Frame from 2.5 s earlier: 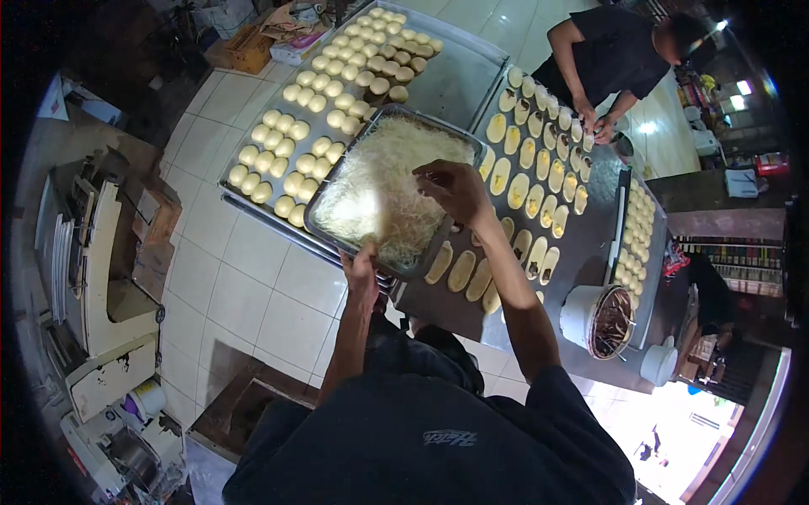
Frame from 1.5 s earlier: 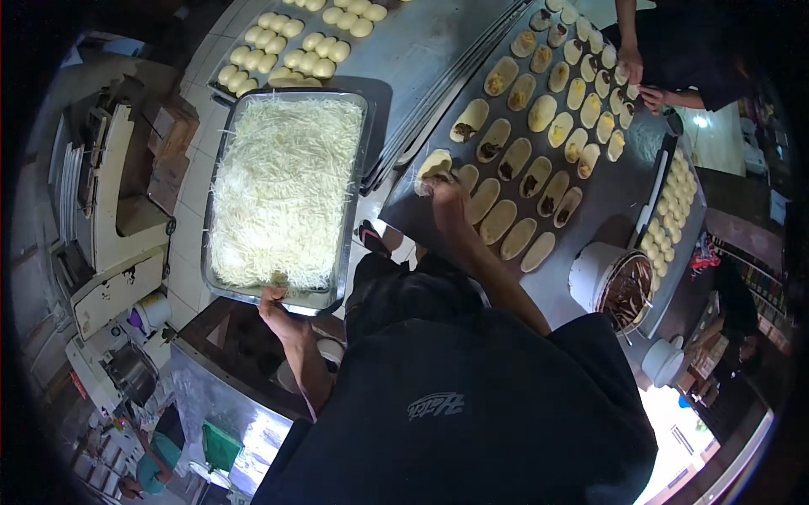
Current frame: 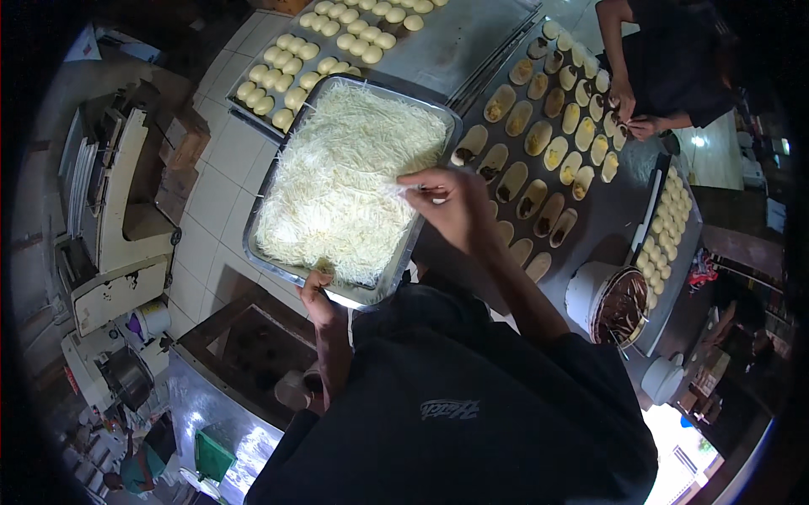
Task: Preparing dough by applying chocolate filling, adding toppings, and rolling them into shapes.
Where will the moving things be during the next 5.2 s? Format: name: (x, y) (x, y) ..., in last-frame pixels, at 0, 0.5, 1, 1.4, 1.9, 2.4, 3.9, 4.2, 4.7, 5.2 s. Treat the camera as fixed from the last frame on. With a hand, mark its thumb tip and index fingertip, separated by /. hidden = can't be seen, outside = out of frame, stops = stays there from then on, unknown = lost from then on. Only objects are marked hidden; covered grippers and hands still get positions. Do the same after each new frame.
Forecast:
metal tray of grated cheese: (351, 189) (336, 195) (345, 191) (361, 184) (351, 191) (346, 194) (356, 223) (370, 217) (384, 220) (374, 215)
left hand: (319, 281)/(318, 263) (299, 276)/(301, 276) (300, 275)/(303, 275) (300, 267)/(304, 269) (295, 270)/(299, 273) (288, 274)/(292, 274) (313, 310)/(316, 297) (311, 302)/(314, 292) (315, 297)/(318, 299) (313, 294)/(317, 295)
right hand: (416, 197)/(415, 184) (468, 214)/(468, 212) (454, 200)/(456, 195) (430, 208)/(436, 193) (491, 225)/(491, 221) (468, 232)/(470, 229) (475, 247)/(478, 239) (480, 238)/(483, 221) (510, 257)/(508, 247) (486, 268)/(489, 261)

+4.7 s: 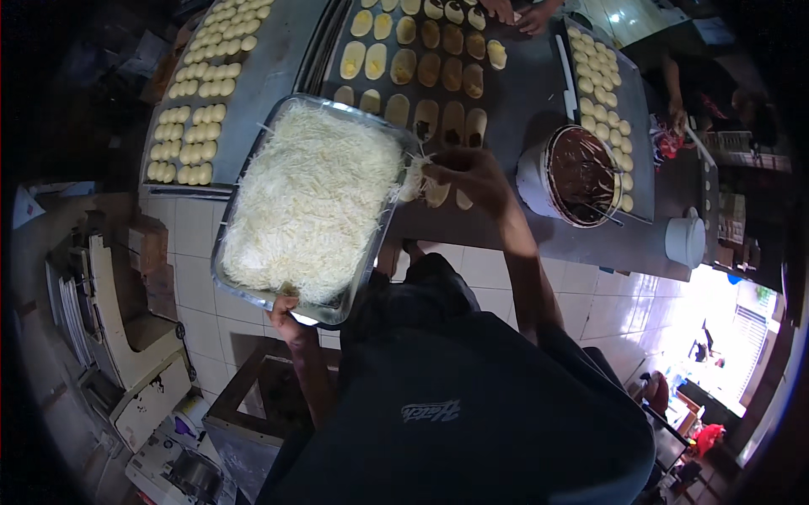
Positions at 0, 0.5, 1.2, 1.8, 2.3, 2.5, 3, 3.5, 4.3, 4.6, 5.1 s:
metal tray of grated cheese: (316, 208) (308, 210) (320, 198) (330, 201) (310, 198) (308, 201) (378, 200) (576, 263) (621, 251) (558, 229) (476, 292)
left hand: (290, 303)/(292, 304) (287, 302)/(290, 301) (272, 286)/(277, 290) (287, 295)/(295, 299) (281, 293)/(287, 295) (274, 295)/(278, 295) (288, 291)/(296, 293) (453, 245)/(456, 259) (568, 285)/(577, 258) (493, 295)/(491, 260) (397, 314)/(406, 311)
right hand: (433, 179)/(429, 172) (437, 207)/(436, 200) (414, 182)/(415, 167) (471, 195)/(469, 192) (465, 198)/(464, 196) (464, 198)/(462, 197) (512, 217)/(515, 216) (619, 339)/(611, 311) (642, 302)/(632, 287) (593, 281)/(593, 267) (477, 356)/(485, 341)

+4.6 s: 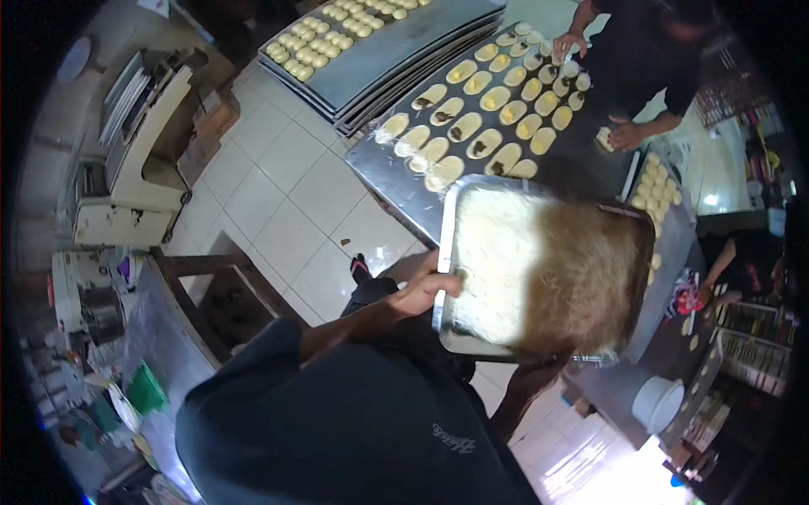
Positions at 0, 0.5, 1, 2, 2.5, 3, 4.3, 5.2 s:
metal tray of grated cheese: (545, 271) (440, 309) (431, 366) (553, 335) (552, 319) (551, 301) hidden hidden
white bucket of chocolate filling: (584, 252) (584, 252) (584, 252) hidden hidden hidden (587, 265) (581, 319)
left hand: (451, 294)/(468, 262) (360, 276)/(370, 279) (398, 332)/(407, 331) (485, 316)/(489, 307) (479, 311)/(484, 302) (474, 309)/(478, 301) (523, 251)/(532, 240) (563, 271)/(563, 275)
right hand: (555, 350)/(561, 337) (402, 366)/(419, 361) (396, 389)/(406, 390) (541, 340)/(543, 345) (541, 329)/(540, 328) (535, 311)/(531, 314) (573, 332)/(564, 301) (545, 355)/(535, 333)

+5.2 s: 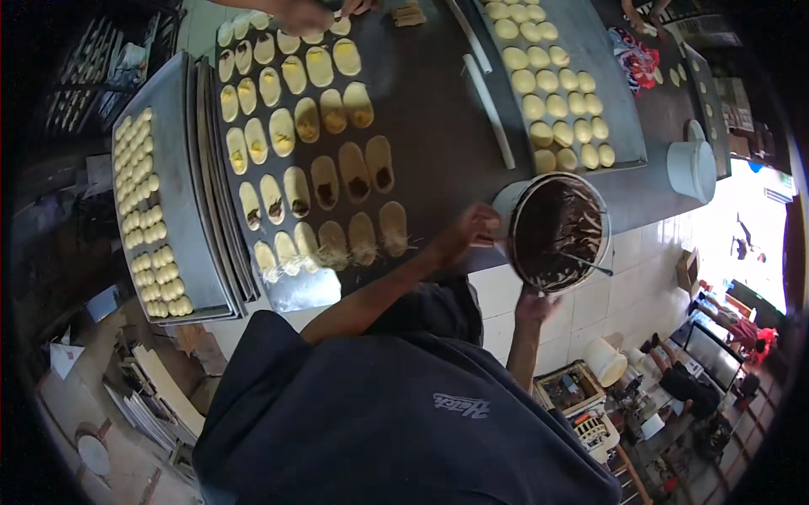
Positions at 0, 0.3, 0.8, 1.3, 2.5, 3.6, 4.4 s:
left hand: (489, 228)/(495, 218) (374, 171)/(371, 161) (342, 118)/(343, 112) (341, 108)/(345, 99) (352, 142)/(358, 125) (355, 121)/(349, 109) (350, 105)/(353, 95)
right hand: (552, 276)/(527, 263) (452, 196)/(450, 201) (388, 108)/(391, 102) (368, 96)/(369, 90) (385, 136)/(381, 130) (382, 113)/(386, 104) (383, 99)/(376, 90)

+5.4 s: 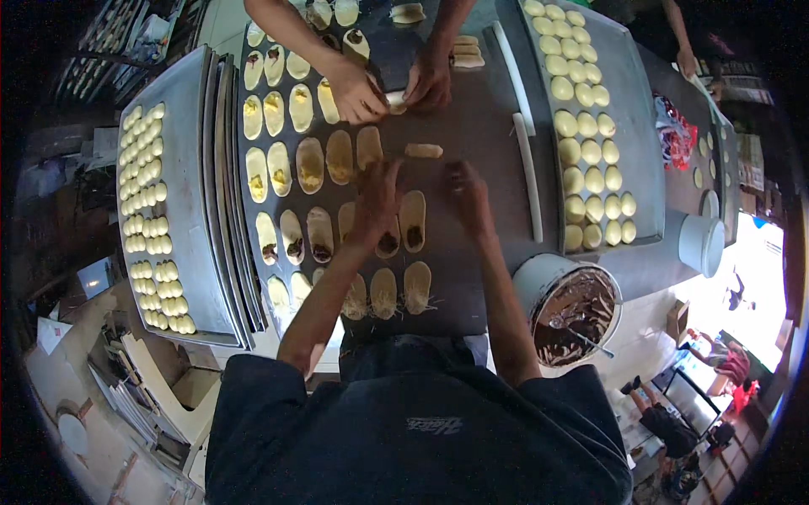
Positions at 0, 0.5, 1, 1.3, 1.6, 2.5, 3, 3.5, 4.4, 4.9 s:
dough piece with chocolate filling: (413, 221) (410, 222) (413, 215) (412, 216) (411, 211) (413, 202) (414, 197) (412, 191) (420, 165) (420, 165)
left hand: (404, 182)/(403, 163) (391, 186)/(377, 175) (407, 247)/(403, 237) (405, 247)/(402, 237) (396, 234)/(396, 224) (397, 218)/(394, 200) (389, 211)/(397, 191) (392, 199)/(404, 179) (407, 169)/(406, 151) (401, 155)/(404, 138)
right hand: (443, 182)/(445, 169) (441, 183)/(451, 170) (427, 254)/(430, 242) (426, 248)/(425, 237) (429, 236)/(428, 224) (430, 211)/(429, 201) (430, 204)/(430, 191) (428, 204)/(423, 186) (439, 169)/(443, 157) (443, 162)/(444, 147)

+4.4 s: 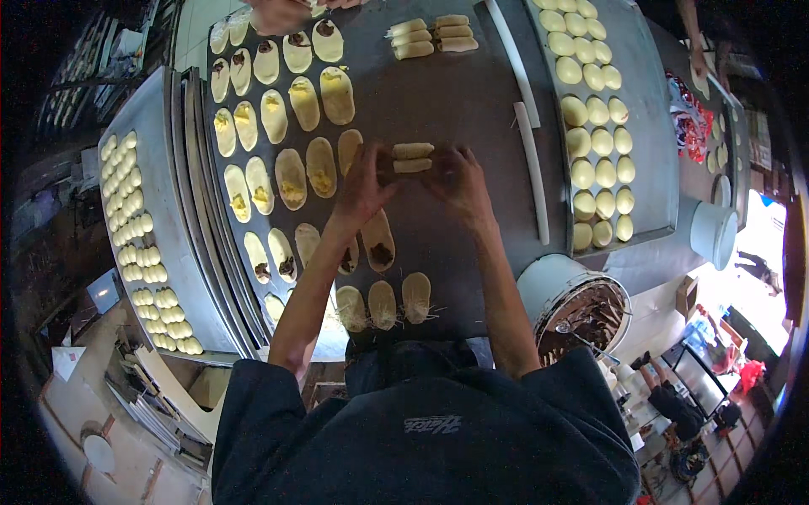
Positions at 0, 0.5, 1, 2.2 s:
left hand: (398, 170)/(396, 150) (391, 155)/(392, 136) (405, 272)/(406, 257) (409, 307)/(400, 292)
right hand: (434, 167)/(438, 153) (437, 159)/(438, 142) (437, 256)/(439, 243) (436, 311)/(441, 302)

